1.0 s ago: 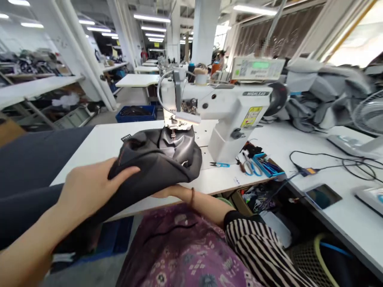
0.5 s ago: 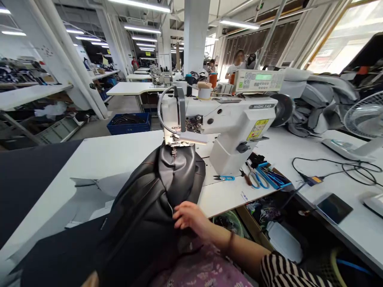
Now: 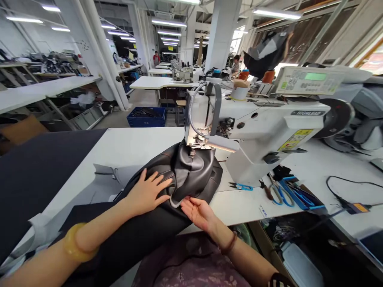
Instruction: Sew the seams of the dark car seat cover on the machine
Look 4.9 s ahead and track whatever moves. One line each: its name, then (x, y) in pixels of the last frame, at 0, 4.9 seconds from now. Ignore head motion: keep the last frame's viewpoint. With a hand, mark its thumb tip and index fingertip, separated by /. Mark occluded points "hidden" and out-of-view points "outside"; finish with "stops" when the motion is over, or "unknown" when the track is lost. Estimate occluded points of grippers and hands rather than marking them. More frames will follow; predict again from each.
dark car seat cover: (162, 203) (172, 194)
left hand: (169, 196)/(172, 183) (192, 168)/(193, 167)

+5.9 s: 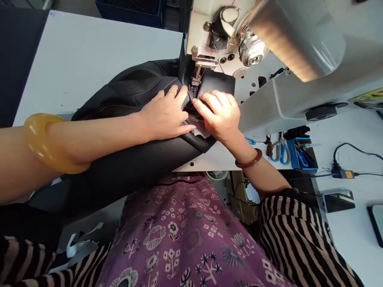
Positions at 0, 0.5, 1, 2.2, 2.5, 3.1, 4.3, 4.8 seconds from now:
dark car seat cover: (147, 140) (148, 136) (145, 132) (145, 136) (146, 135) (147, 136) (144, 136) (131, 116)
left hand: (193, 125)/(182, 116) (191, 117)/(177, 109) (191, 109)/(178, 107) (185, 120)/(183, 106) (183, 128)/(182, 104) (185, 128)/(184, 105) (184, 126)/(181, 101) (137, 147)/(163, 136)
right hand: (204, 106)/(195, 102) (209, 95)/(202, 97) (210, 90)/(203, 90) (208, 90)/(200, 89) (208, 91)/(200, 89) (210, 89)/(202, 91) (210, 90)/(201, 89) (208, 96)/(200, 90)

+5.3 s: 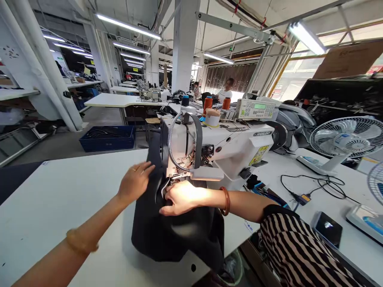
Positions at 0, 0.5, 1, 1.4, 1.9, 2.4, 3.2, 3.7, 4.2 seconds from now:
dark car seat cover: (171, 215) (178, 228) (174, 218) (177, 212) (175, 217) (177, 213) (179, 210) stops
left hand: (145, 174)/(153, 168) (159, 213)/(166, 214) unknown
right hand: (162, 212)/(171, 205) (161, 218)/(176, 208) (171, 205)/(178, 197) (181, 205)/(179, 202) (175, 203)/(177, 200) (175, 203)/(177, 200) (181, 188)/(180, 182) (180, 185)/(178, 180) (176, 184)/(180, 179)

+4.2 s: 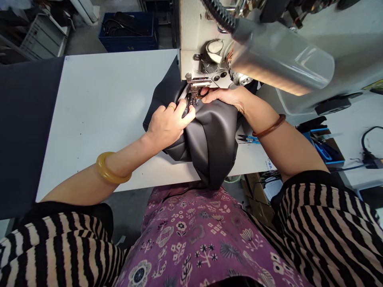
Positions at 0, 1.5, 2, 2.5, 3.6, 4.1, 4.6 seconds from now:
dark car seat cover: (197, 129) (197, 127) (198, 126) (198, 127) (204, 129) (197, 127) (188, 125)
blue thread snips: (248, 140) (248, 140) (248, 140) (248, 140) (250, 143) (261, 133) (217, 113)
left hand: (178, 121)/(191, 109) (179, 122)/(190, 111) (179, 122)/(191, 110) (180, 124)/(191, 112) (225, 112)/(206, 107) (218, 115)/(211, 112) (208, 123)/(211, 121)
right hand: (198, 102)/(204, 95) (202, 102)/(204, 95) (201, 101)/(204, 95) (199, 101)/(203, 96) (253, 145)/(250, 143) (262, 128)/(262, 131) (217, 111)/(236, 109)

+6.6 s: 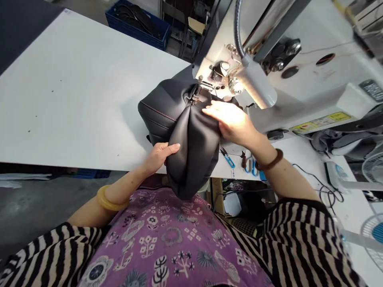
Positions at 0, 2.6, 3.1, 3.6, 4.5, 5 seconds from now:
dark car seat cover: (186, 132) (177, 126) (183, 133) (187, 135) (182, 134) (186, 134)
left hand: (182, 146)/(172, 157) (170, 125)/(182, 121) (182, 120)/(182, 117) (182, 122)/(184, 123) (177, 113)/(184, 115) (176, 108)/(181, 112)
right hand: (215, 119)/(202, 114) (199, 129)/(192, 130) unknown

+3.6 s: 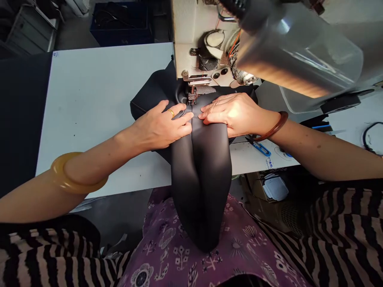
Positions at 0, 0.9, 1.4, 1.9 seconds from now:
dark car seat cover: (194, 147) (190, 145) (194, 144) (195, 136)
left hand: (183, 136)/(187, 136) (175, 124)/(185, 121) (173, 119)/(181, 118) (172, 111)/(180, 114)

